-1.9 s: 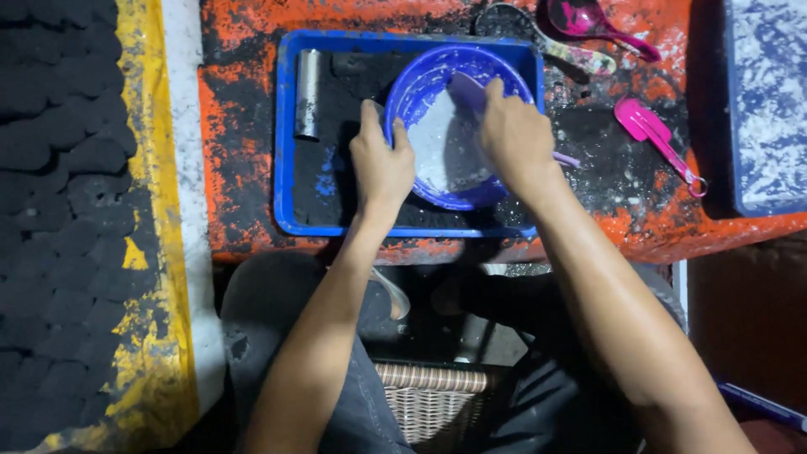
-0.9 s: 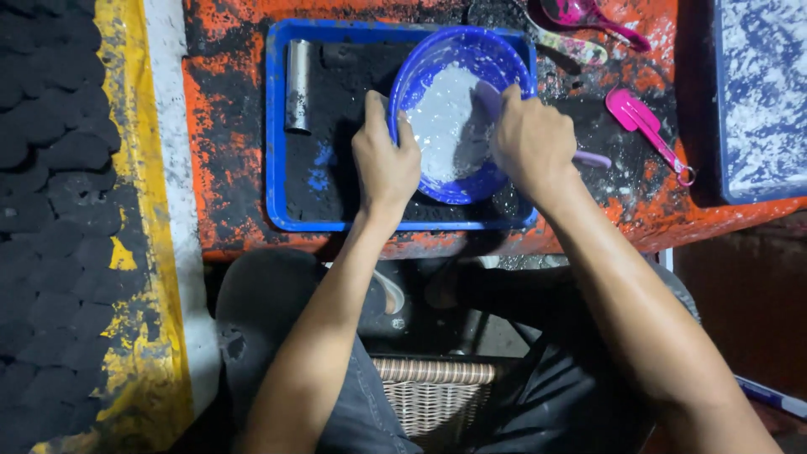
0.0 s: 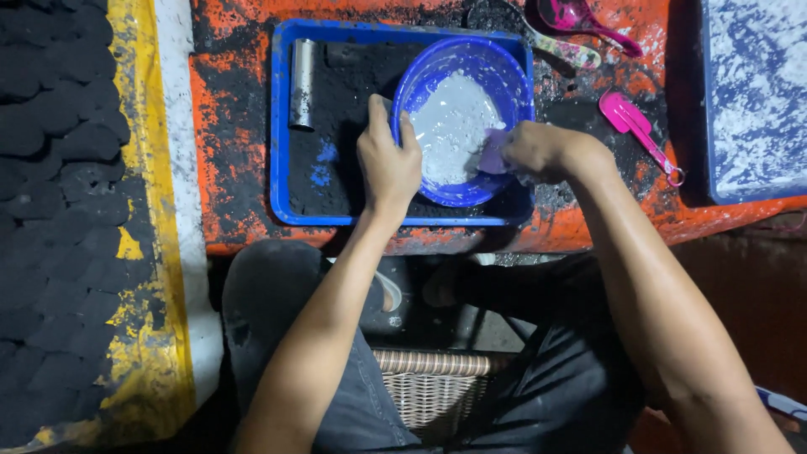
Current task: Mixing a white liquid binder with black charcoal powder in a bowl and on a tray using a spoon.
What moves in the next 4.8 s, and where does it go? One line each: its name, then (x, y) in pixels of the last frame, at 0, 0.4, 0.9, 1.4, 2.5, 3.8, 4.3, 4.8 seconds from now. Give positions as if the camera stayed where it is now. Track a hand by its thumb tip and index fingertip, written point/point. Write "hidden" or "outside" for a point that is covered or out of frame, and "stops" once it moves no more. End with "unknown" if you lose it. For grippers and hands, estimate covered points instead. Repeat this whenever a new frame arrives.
lavender plastic spoon: (507, 154) (501, 162) (498, 172) (494, 175) (466, 181) (517, 91) (534, 102) (528, 101)
right hand: (508, 157)/(512, 171) (507, 158)/(511, 172) (499, 167)/(496, 176) (488, 169)/(484, 192) (445, 166)/(446, 179) (509, 88)/(524, 108) (484, 90)/(507, 78) (505, 87)/(519, 83)

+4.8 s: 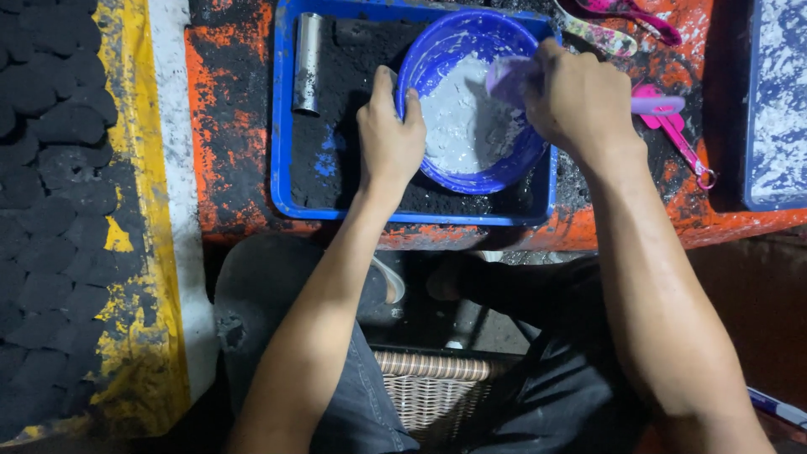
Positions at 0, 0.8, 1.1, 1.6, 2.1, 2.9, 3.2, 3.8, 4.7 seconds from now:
lavender plastic spoon: (557, 91) (571, 126) (562, 138) (530, 161) (537, 167) (515, 181) (557, 118) (559, 94) (509, 106)
left hand: (411, 88)/(407, 89) (413, 98)/(407, 98) (406, 99)/(400, 105) (416, 97)/(400, 74) (417, 91)/(409, 69) (406, 93)/(398, 71) (411, 92)/(401, 71) (415, 89)/(403, 66) (419, 95)/(406, 73)
right hand: (533, 74)/(548, 70) (531, 114)/(553, 145) (533, 156)/(548, 150) (512, 161)/(520, 177) (500, 160)/(501, 165) (509, 175)/(487, 141) (515, 114)/(513, 91) (545, 87)/(552, 64) (498, 98)/(490, 102)

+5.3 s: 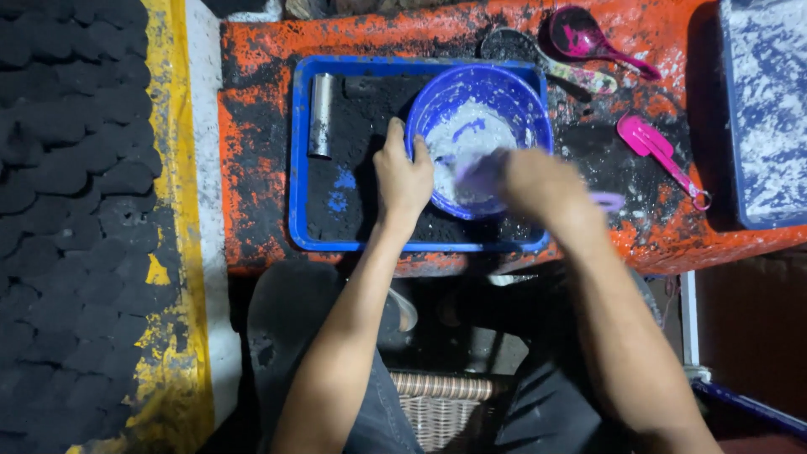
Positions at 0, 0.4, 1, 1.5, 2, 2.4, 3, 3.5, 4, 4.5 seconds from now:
lavender plastic spoon: (523, 184) (521, 129) (557, 163) (511, 214) (484, 212) (494, 184) (542, 122) (492, 135) (538, 173) (498, 135)
left hand: (418, 139)/(405, 120) (416, 137)/(405, 122) (419, 142)/(416, 138) (419, 146)/(411, 134) (420, 137)/(410, 122) (420, 133)/(410, 123) (424, 133)/(413, 124) (419, 137)/(400, 120) stops
right hand: (499, 184)/(500, 177) (500, 109)/(505, 94) (525, 179)/(543, 178) (509, 221)/(499, 223) (455, 187)/(469, 197) (483, 158)/(504, 178) (537, 135)/(548, 96) (486, 140)/(469, 120) (526, 177)/(519, 165) (476, 141)/(457, 127)

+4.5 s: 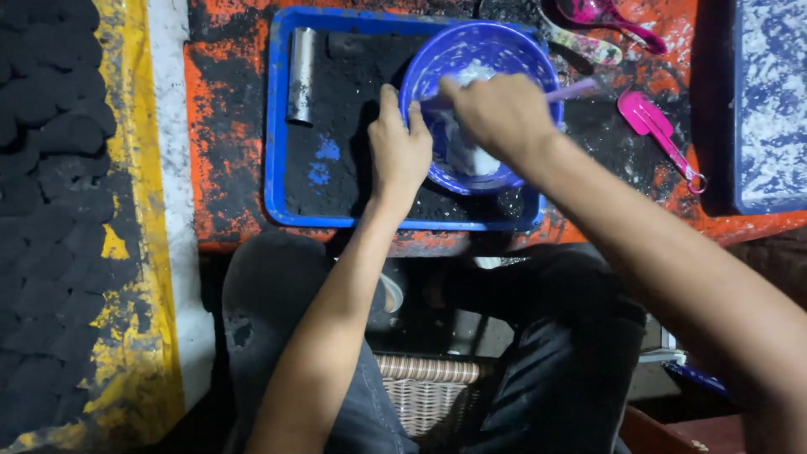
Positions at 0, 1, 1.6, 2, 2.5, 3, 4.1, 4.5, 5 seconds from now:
lavender plastic spoon: (498, 100) (497, 67) (571, 125) (543, 153) (535, 164) (537, 173) (544, 132) (540, 128) (557, 107)
right hand: (473, 105)/(453, 90) (462, 81)/(457, 65) (539, 136)/(546, 147) (524, 157)/(536, 172) (520, 157)/(520, 175) (509, 164)/(510, 171) (521, 130)/(495, 105) (519, 115)/(515, 90) (502, 110)/(532, 91)

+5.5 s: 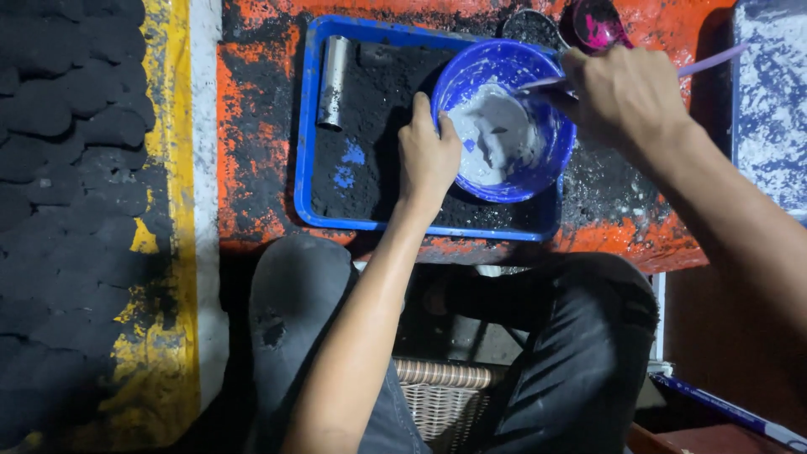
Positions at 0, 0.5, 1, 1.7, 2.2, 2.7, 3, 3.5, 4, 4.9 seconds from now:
lavender plastic spoon: (610, 79) (562, 98) (574, 133) (547, 174) (511, 197) (533, 153) (555, 151) (548, 86) (582, 119) (543, 80)
left hand: (440, 114)/(425, 92) (441, 119)/(433, 112) (441, 124)/(437, 118) (441, 121)/(431, 107) (445, 119)/(430, 103) (440, 115)/(430, 101) (443, 117)/(431, 103) (442, 115)/(428, 98) (442, 115)/(429, 100) (444, 118)/(432, 103)
right hand: (541, 92)/(582, 79) (535, 96)/(550, 91) (541, 154)/(553, 159) (535, 179)/(547, 196) (494, 191)/(497, 208) (512, 136)/(526, 155) (539, 122)/(552, 157) (548, 88)/(541, 65) (568, 105)/(570, 102) (528, 87)/(515, 71)

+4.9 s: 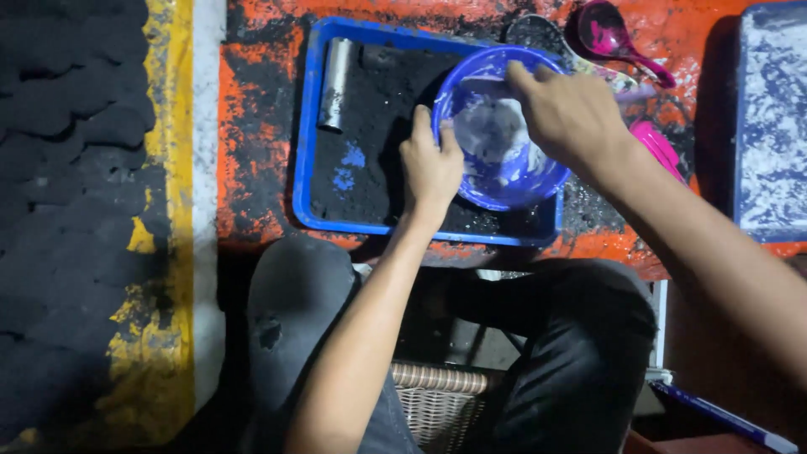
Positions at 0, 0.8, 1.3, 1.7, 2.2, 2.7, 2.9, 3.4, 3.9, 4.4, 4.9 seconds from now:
lavender plastic spoon: (545, 90) (557, 135) (564, 143) (565, 148) (561, 135) (589, 86) (598, 83) (560, 72) (561, 54) (570, 101) (571, 153)
left hand: (445, 125)/(433, 110) (440, 129)/(435, 117) (437, 128)/(433, 122) (444, 128)/(437, 118) (443, 131)/(432, 118) (442, 125)/(439, 131) (440, 123)/(439, 129) (439, 124)/(436, 128) (438, 123)/(431, 116) (443, 131)/(435, 118) (445, 136)/(442, 125)
right hand: (529, 96)/(516, 79) (547, 134)/(553, 113) (565, 139)/(565, 134) (551, 140)/(544, 142) (538, 129)/(536, 120) (555, 70)/(562, 72) (542, 76)/(551, 73) (528, 68)/(532, 68) (493, 77)/(542, 60) (546, 90)/(559, 85) (552, 167)/(567, 177)

